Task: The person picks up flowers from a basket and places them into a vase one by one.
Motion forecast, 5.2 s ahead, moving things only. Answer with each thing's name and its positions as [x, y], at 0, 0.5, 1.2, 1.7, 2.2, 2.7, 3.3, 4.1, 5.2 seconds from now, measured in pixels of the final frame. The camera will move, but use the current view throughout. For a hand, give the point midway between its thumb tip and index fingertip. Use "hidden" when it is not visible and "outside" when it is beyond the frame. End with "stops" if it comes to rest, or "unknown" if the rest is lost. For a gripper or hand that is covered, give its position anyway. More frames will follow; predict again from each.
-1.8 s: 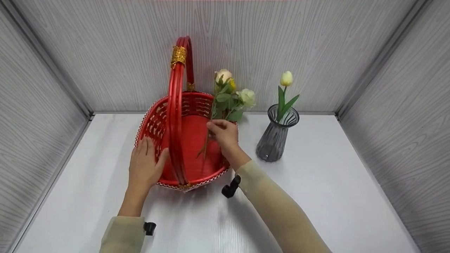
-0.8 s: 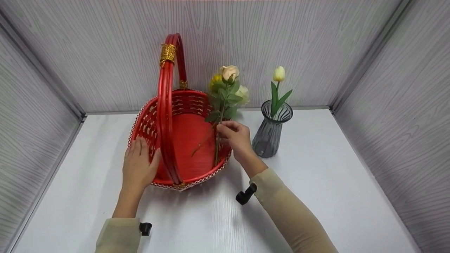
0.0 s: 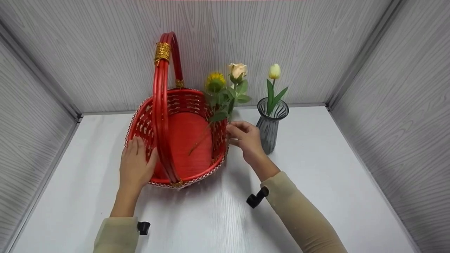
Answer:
peach rose: [233, 98] [240, 98] [251, 94] [266, 91] [278, 86] [288, 77] [301, 73] [303, 62] [264, 81]
right hand: [225, 123] [231, 123] [240, 121] [252, 117] [264, 110] [273, 100] [282, 91] [284, 84] [265, 98]

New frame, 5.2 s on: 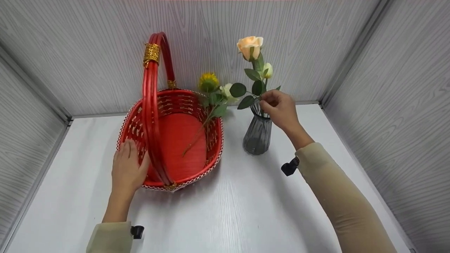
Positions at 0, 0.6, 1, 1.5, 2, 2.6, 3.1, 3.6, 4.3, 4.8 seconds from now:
peach rose: [257, 80] [247, 88] [252, 87] [254, 96] stops
right hand: [258, 98] [255, 104] [257, 105] [262, 104] [254, 98] [223, 110] [206, 120] [193, 124] stops

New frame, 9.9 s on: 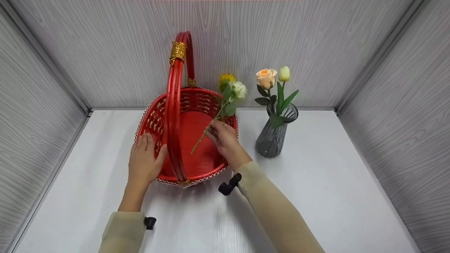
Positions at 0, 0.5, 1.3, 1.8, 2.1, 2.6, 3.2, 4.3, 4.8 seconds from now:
white rose: [226, 105] [225, 108] [228, 109] [229, 109] [230, 109] [233, 109] [260, 105] [324, 76] [333, 69]
right hand: [209, 119] [213, 122] [218, 127] [219, 131] [224, 135] [229, 143] [249, 141] [297, 108] [305, 97]

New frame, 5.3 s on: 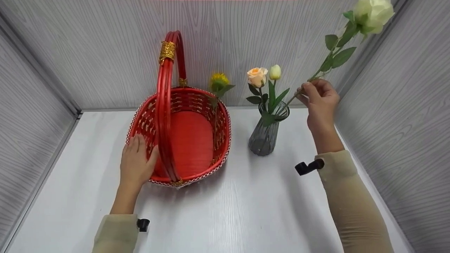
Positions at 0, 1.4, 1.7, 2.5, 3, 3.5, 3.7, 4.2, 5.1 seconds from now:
white rose: [335, 53] [292, 67] [291, 72] [283, 94] stops
right hand: [303, 80] [279, 94] [278, 99] [280, 104] [259, 108] [230, 113] [223, 116] [215, 122] [210, 117]

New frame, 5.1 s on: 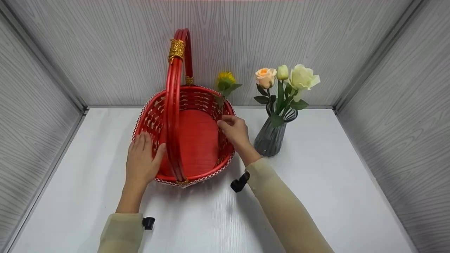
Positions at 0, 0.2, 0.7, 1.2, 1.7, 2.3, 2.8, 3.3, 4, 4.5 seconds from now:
yellow sunflower: [224, 94] [224, 94] [224, 94] [224, 94] [224, 96] [224, 96] [225, 99] [226, 98] [189, 101] [205, 91]
right hand: [216, 116] [217, 115] [217, 111] [215, 111] [213, 113] [216, 114] [215, 114] [208, 117] [201, 120] [198, 121]

